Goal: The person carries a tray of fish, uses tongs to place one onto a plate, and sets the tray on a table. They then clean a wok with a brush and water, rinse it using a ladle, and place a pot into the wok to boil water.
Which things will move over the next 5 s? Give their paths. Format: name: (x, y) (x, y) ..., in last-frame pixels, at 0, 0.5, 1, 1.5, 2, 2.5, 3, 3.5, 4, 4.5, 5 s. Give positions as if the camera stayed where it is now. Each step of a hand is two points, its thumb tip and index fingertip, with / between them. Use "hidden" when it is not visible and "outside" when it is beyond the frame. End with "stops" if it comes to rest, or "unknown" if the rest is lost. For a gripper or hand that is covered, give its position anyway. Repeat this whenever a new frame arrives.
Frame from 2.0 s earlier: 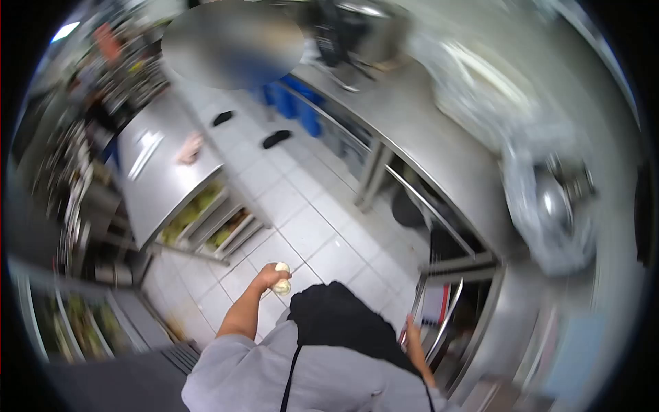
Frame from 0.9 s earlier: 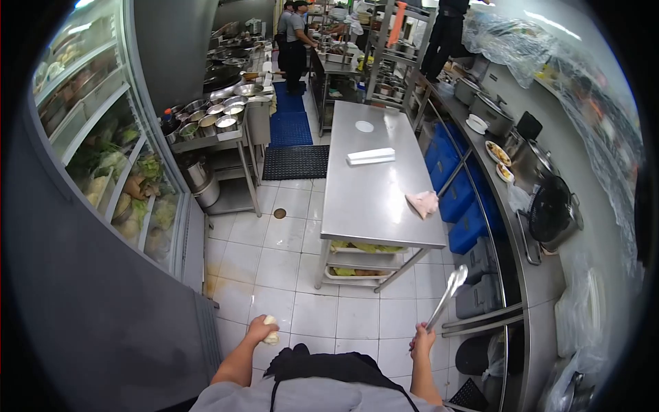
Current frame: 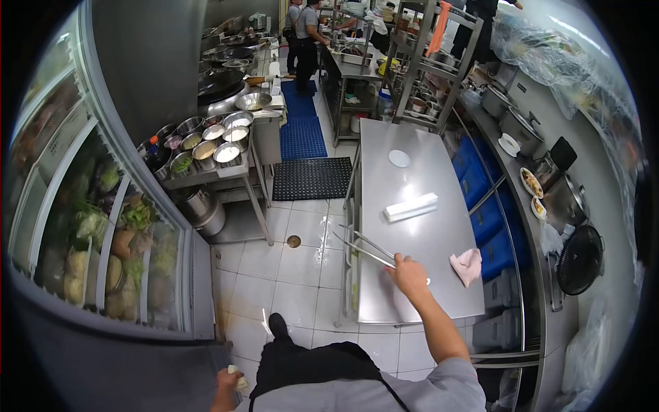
pale yellow bunched cloth: (238, 378) (243, 271) (283, 209) (291, 125) (306, 84) (280, 88) (255, 88) (259, 74) (272, 80) (272, 80) (273, 86)
long steel tongs: (366, 247) (332, 203) (339, 150) (327, 82) (342, 80) (314, 59) (298, 46) (283, 41) (268, 52) stops
left hand: (241, 375)/(234, 374) (247, 265)/(246, 263) (290, 201)/(290, 202) (289, 114)/(295, 118) (304, 75)/(307, 78) (281, 80)/(278, 84) (255, 81)/(250, 86) (261, 67)/(253, 73) (272, 75)/(268, 79) (273, 75)/(265, 78) (279, 83)/(268, 82)
right hand: (385, 268)/(399, 259) (342, 243)/(357, 246) (347, 175)/(333, 184) (341, 101)/(325, 106) (357, 93)/(345, 98) (323, 70)/(319, 78) (306, 56)/(304, 63) (288, 49)/(291, 49) (275, 56)/(275, 55) (285, 60)/(286, 59) (284, 101)/(279, 101)

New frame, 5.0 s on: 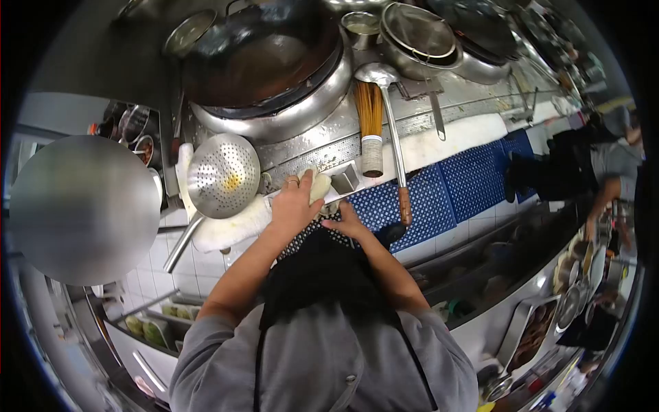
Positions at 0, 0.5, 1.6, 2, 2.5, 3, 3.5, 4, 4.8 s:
steel tray of fried fish: (527, 333) (527, 333) (518, 335) (517, 334) (515, 333) (499, 319) (489, 318) (478, 295) (376, 255)
left hand: (320, 203)/(308, 171) (351, 242)/(355, 235) (435, 265)/(442, 255) (512, 300)/(512, 294) (519, 296)/(515, 301) (542, 267)/(536, 270) (521, 276)/(520, 277) (470, 254)/(465, 258) (290, 251)/(289, 258)
right hand: (324, 216)/(331, 199) (370, 258)/(372, 259) (490, 346)/(487, 342) (493, 348)/(490, 343) (487, 352)/(484, 348) (475, 360)/(471, 365) (471, 365)/(470, 365) (489, 339)/(495, 336) (455, 283)/(453, 267)

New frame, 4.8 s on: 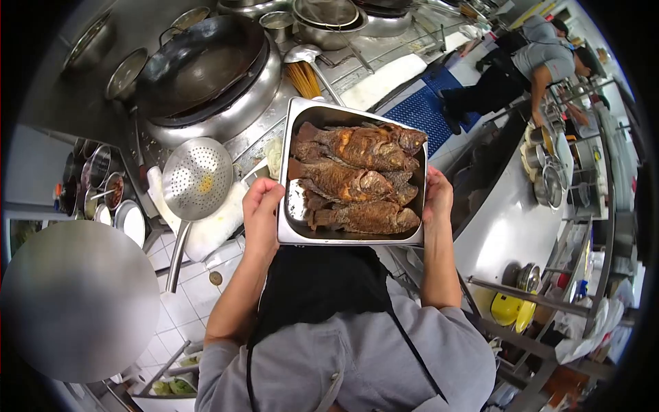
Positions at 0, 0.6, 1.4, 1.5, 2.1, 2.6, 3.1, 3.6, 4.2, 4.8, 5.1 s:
steel tray of fried fish: (354, 173) (455, 187) (510, 223) (514, 225) (510, 234) (515, 233) (523, 227) (512, 233) (529, 228) stops
white dish: hidden hidden hidden hidden (619, 127) (620, 141) (618, 148) (618, 104) (565, 152) (533, 170) (528, 175)
left hand: (280, 185)/(281, 191) (429, 143)/(433, 148) (521, 175)/(519, 181) (526, 177)/(523, 181) (594, 121)/(593, 121) (612, 120)/(615, 117) (614, 128)/(616, 129) (611, 93)/(612, 92) (555, 127)/(553, 128) (522, 156)/(523, 158) (519, 158)/(526, 163)
right hand: (432, 176)/(424, 166) (500, 229)/(496, 221) (509, 270)/(511, 271) (511, 270)/(513, 271) (505, 275)/(507, 277) (507, 277)/(507, 279) (516, 271)/(514, 272) (504, 279)/(503, 280) (516, 262)/(514, 263) (526, 249)/(524, 256) (550, 198)/(551, 202)

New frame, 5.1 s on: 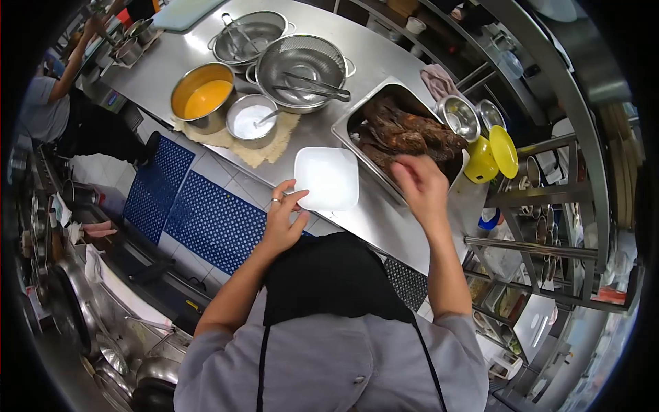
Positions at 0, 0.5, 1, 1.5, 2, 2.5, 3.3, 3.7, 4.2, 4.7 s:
dark-tipped metal tongs: (314, 88) (307, 82) (427, 124) (457, 156) (449, 151) (435, 138) (447, 123) (457, 144) (334, 201) (368, 216)
whole fried fish: (424, 128) (424, 128) (424, 128) (424, 128) (424, 128) (424, 125) (438, 103) (445, 110) (328, 175) (336, 185)
left hand: (305, 213)/(306, 193) (279, 204)/(273, 181) (295, 168)/(295, 150) (295, 167)/(295, 148) (295, 165)/(294, 147) (294, 165)/(292, 147) (294, 164)/(292, 146) (294, 164)/(292, 146) (283, 190)/(285, 179) (308, 202)/(304, 185)
right hand: (398, 168)/(401, 160) (316, 94)/(316, 88) (433, 144)/(434, 145) (461, 178)/(463, 175) (455, 166)/(459, 160) (443, 141)/(442, 147) (464, 145)/(465, 143) (468, 162)/(467, 159) (352, 217)/(353, 214) (383, 231)/(395, 226)

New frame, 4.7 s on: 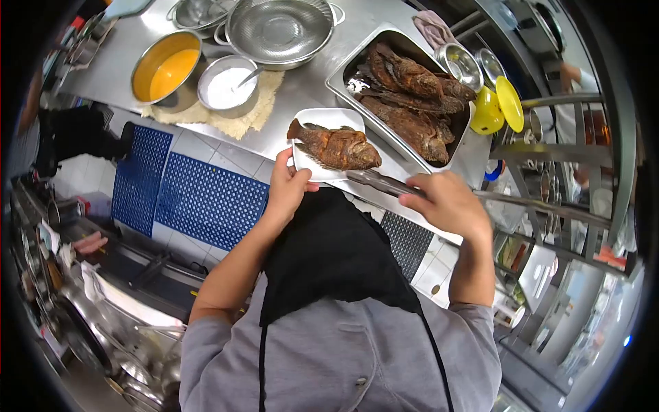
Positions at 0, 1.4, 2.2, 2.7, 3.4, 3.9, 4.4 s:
white dish: (329, 144) (285, 184) (282, 127) hidden hidden hidden hidden
dark-tipped metal tongs: (386, 184) (348, 149) (348, 163) (308, 172) (333, 72) (290, 33) (290, 33)
whole fried fish: (337, 146) (291, 180) (285, 126) hidden hidden hidden hidden
left hand: (307, 170)/(299, 150) (283, 201)/(274, 194) (274, 140)/(259, 130) (310, 215)/(292, 210) (388, 242)/(378, 231) (335, 220)/(329, 209) (363, 110)/(351, 93)
right hand: (403, 199)/(413, 191) (338, 185)/(337, 165) (342, 187)/(334, 167) (338, 197)/(333, 175) (393, 144)/(393, 99) (366, 79)/(365, 43) (467, 164)/(464, 152)

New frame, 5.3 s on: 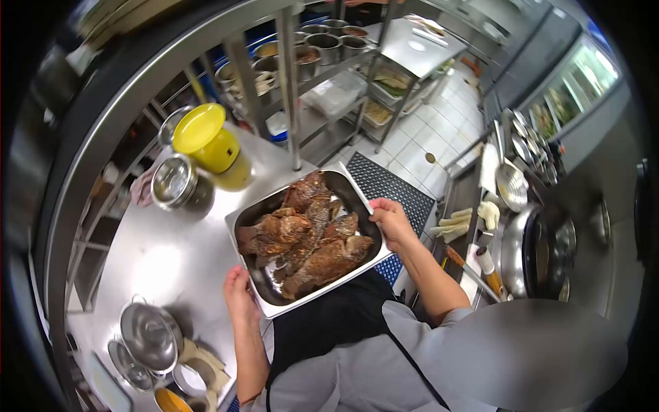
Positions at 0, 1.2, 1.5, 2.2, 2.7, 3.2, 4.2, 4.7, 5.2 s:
steel tray of fried fish: (307, 239) (466, 121) (457, 94) (456, 75) (450, 73) (425, 54) (393, 35) stops
left hand: (244, 270)/(245, 265) (437, 81)/(439, 87) (435, 60)/(436, 64) (436, 45)/(436, 49) (431, 45)/(431, 50) (400, 26)/(396, 35) (404, 12)/(399, 9) (400, 45)/(392, 43) (393, 57)/(392, 61)
right hand: (370, 218)/(364, 207) (509, 146)/(508, 141) (495, 116)/(495, 113) (490, 93)/(488, 90) (484, 86)/(481, 83) (459, 62)/(458, 59) (421, 53)/(422, 52) (424, 46)/(425, 46) (439, 64)/(445, 62)

